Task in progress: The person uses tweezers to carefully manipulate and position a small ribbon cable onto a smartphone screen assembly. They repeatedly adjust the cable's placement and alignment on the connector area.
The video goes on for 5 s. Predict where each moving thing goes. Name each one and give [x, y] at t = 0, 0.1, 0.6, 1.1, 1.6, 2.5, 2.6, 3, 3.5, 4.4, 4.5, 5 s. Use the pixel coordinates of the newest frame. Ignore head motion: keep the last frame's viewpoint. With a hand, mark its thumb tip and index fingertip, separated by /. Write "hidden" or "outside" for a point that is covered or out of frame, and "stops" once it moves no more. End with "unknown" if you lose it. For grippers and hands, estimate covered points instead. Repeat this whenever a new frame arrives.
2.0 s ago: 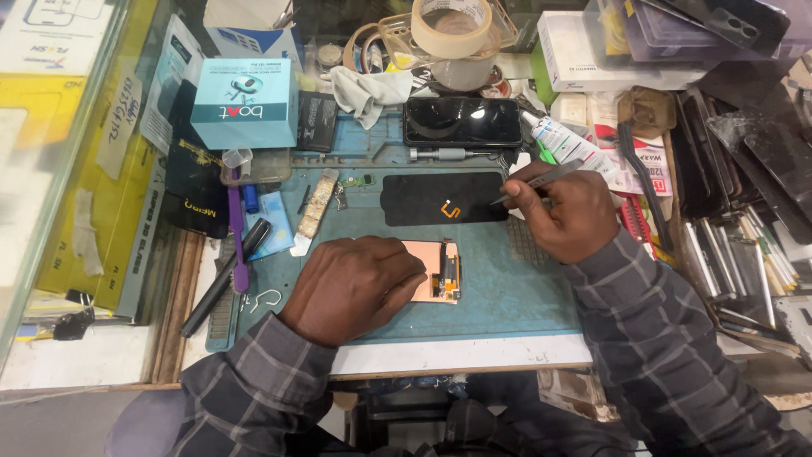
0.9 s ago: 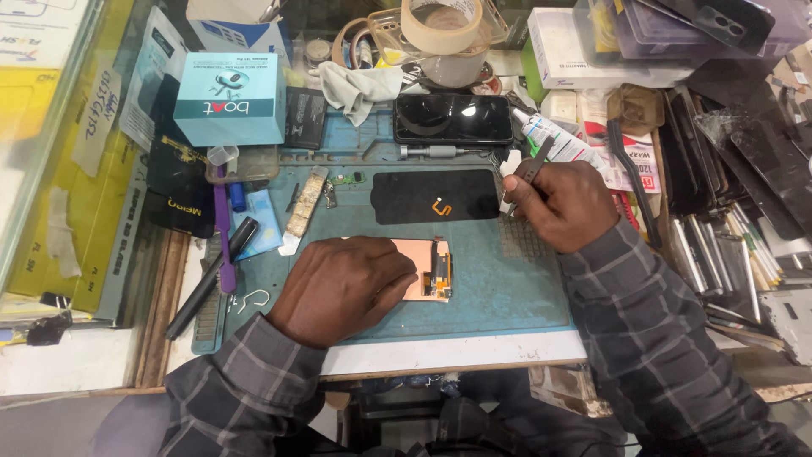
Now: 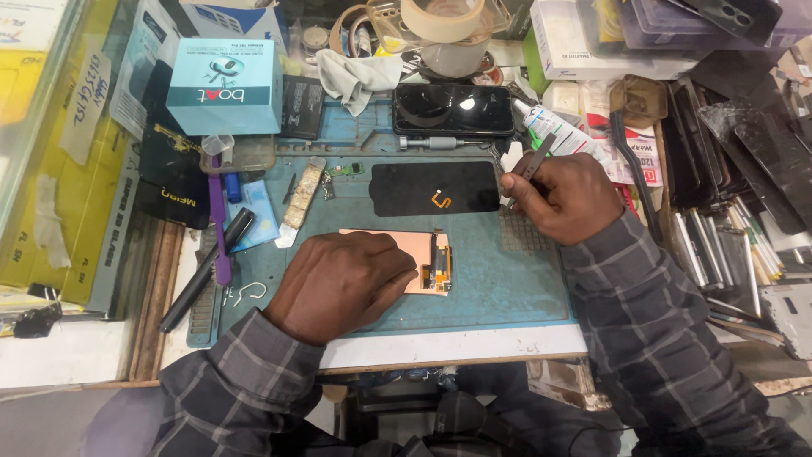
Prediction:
metal tweezers: [530, 165] [528, 167] [529, 170] [529, 170] [521, 184] [519, 190] [521, 190] [527, 189] [530, 188] [526, 199] [526, 199] [527, 190]
right hand: [504, 181]/[517, 192] [502, 184]/[517, 194] [504, 187]/[511, 189] [502, 185]/[511, 190] [498, 200]/[508, 198] [502, 200]/[497, 199] [503, 200]/[498, 201] [506, 205]/[497, 203] [511, 199]/[502, 197] [507, 217]/[507, 213] [507, 215]/[510, 212] [506, 204]/[506, 207]

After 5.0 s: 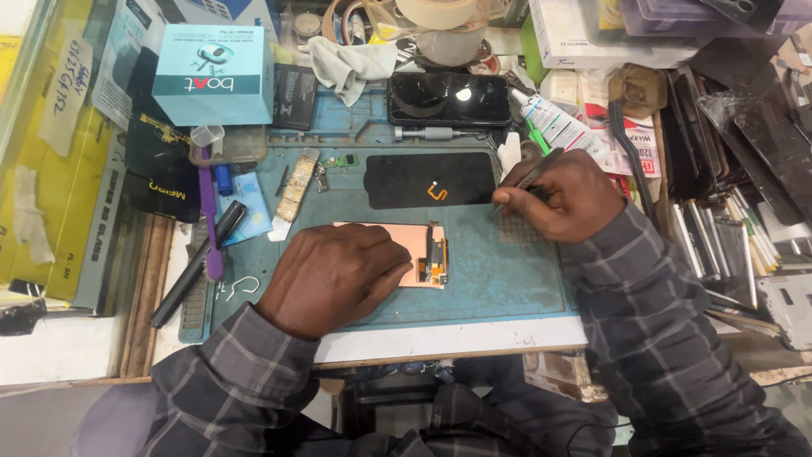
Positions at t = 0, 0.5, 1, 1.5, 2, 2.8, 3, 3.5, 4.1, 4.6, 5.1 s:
metal tweezers: [527, 182] [522, 185] [522, 185] [520, 186] [526, 180] [482, 271] [481, 273] [483, 273] [527, 204] stops
right hand: [505, 196]/[505, 199] [497, 199]/[496, 197] [500, 198]/[498, 201] [500, 199]/[496, 199] [502, 194]/[500, 196] [459, 305]/[447, 286] [456, 307]/[444, 289] [461, 301]/[451, 288] [494, 224]/[491, 213] stops

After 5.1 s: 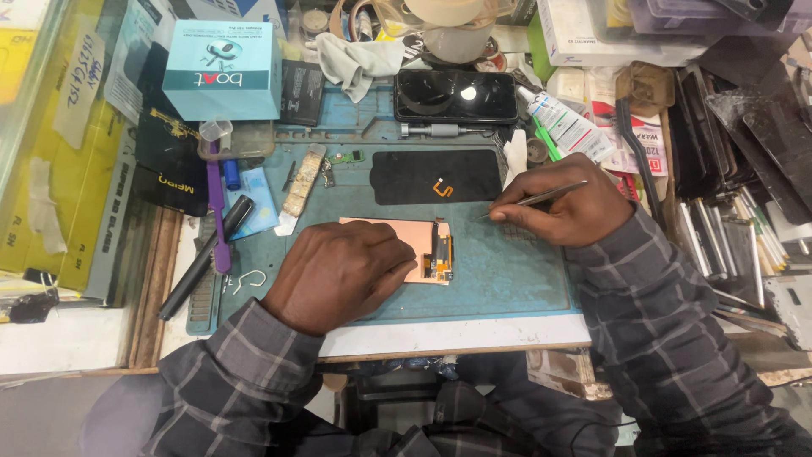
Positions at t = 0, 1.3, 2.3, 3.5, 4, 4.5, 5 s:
metal tweezers: [534, 199] [538, 186] [617, 173] hidden hidden [578, 191] [539, 182]
left hand: [405, 267]/[400, 261] [408, 269]/[402, 261] [432, 256]/[394, 160] [431, 253]/[385, 154] [432, 254]/[410, 157] [419, 264]/[424, 252] [416, 267]/[417, 257]
right hand: [497, 220]/[498, 210] [502, 199]/[515, 202] [582, 151]/[572, 183] [602, 177]/[561, 183] [596, 183]/[542, 163] [563, 179]/[533, 189] [513, 196]/[502, 182]

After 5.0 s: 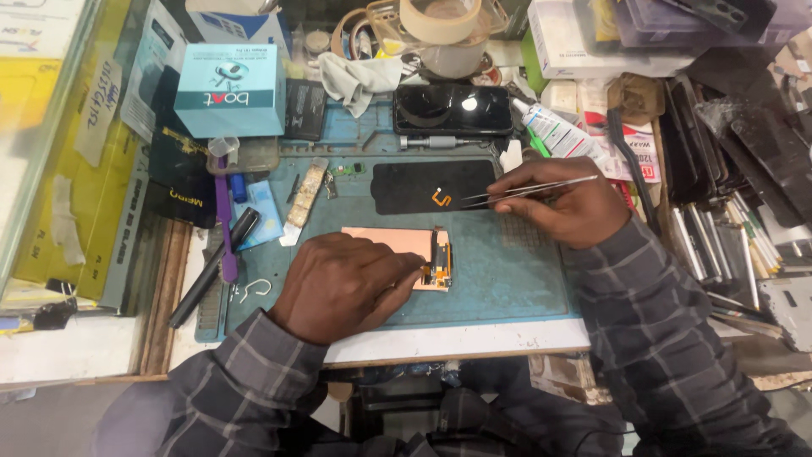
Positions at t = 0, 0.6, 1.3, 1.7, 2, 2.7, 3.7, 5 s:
metal tweezers: [530, 192] [512, 190] [508, 187] [506, 189] [509, 186] [505, 191] [503, 194] [607, 174]
right hand: [505, 205]/[495, 192] [487, 206]/[487, 212] [486, 202]/[487, 208] [483, 206]/[485, 210] [482, 203]/[482, 207] [480, 205]/[478, 210] [479, 207]/[479, 210] [557, 161]/[552, 166]

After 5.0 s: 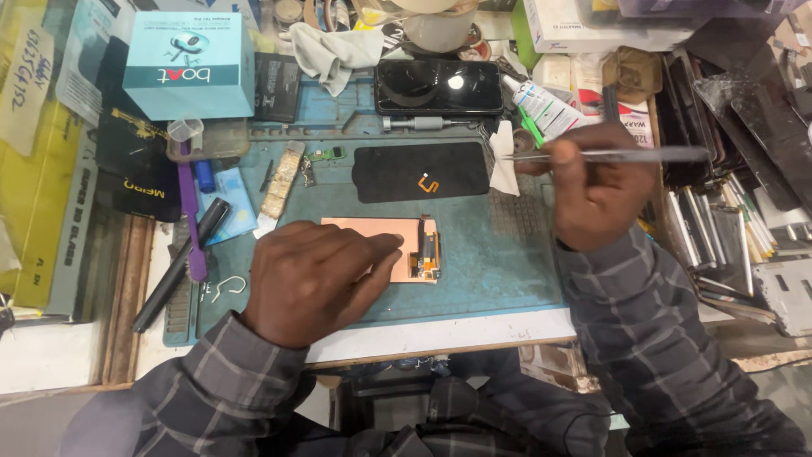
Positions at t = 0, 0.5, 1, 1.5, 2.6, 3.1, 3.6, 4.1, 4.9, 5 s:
metal tweezers: [606, 156] [559, 155] [577, 142] [575, 130] [549, 151] [600, 131] [535, 177] [519, 186] [525, 185] [526, 178]
left hand: [392, 256]/[386, 250] [379, 234]/[371, 230] [418, 289]/[414, 236] [395, 240]/[293, 156] [413, 249]/[374, 144] [410, 251]/[400, 181] [373, 205]/[261, 113] [389, 221]/[327, 115] [387, 234]/[359, 134] [387, 235]/[367, 140]
right hand: [554, 141]/[548, 147] [514, 153]/[515, 166] [569, 128]/[557, 123] [518, 138]/[560, 71] [503, 159]/[527, 102] [561, 116]/[578, 90] [526, 156]/[527, 137] [504, 161]/[491, 128] [489, 195]/[479, 186] [491, 181]/[482, 171]

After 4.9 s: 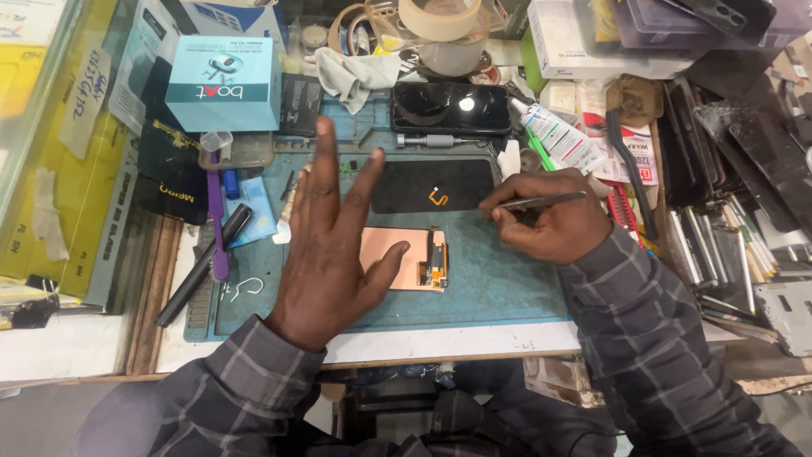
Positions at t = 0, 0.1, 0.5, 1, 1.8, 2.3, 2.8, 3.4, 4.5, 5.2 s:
metal tweezers: [533, 203] [534, 197] [581, 162] [554, 217] [528, 189] [541, 147] [508, 209] stops
left hand: [400, 246]/[378, 153] [399, 248]/[384, 158] [398, 233]/[335, 134] [399, 245]/[361, 151] [415, 263]/[405, 198] [408, 259]/[410, 245] [412, 272]/[404, 266] stops
right hand: [498, 213]/[489, 204] [500, 198]/[491, 189] [540, 156]/[540, 128] [535, 196]/[512, 166] [519, 179]/[509, 146] [542, 157]/[537, 125] [510, 222]/[495, 204] [507, 223]/[493, 205] [506, 222]/[494, 206] [513, 224]/[497, 209]

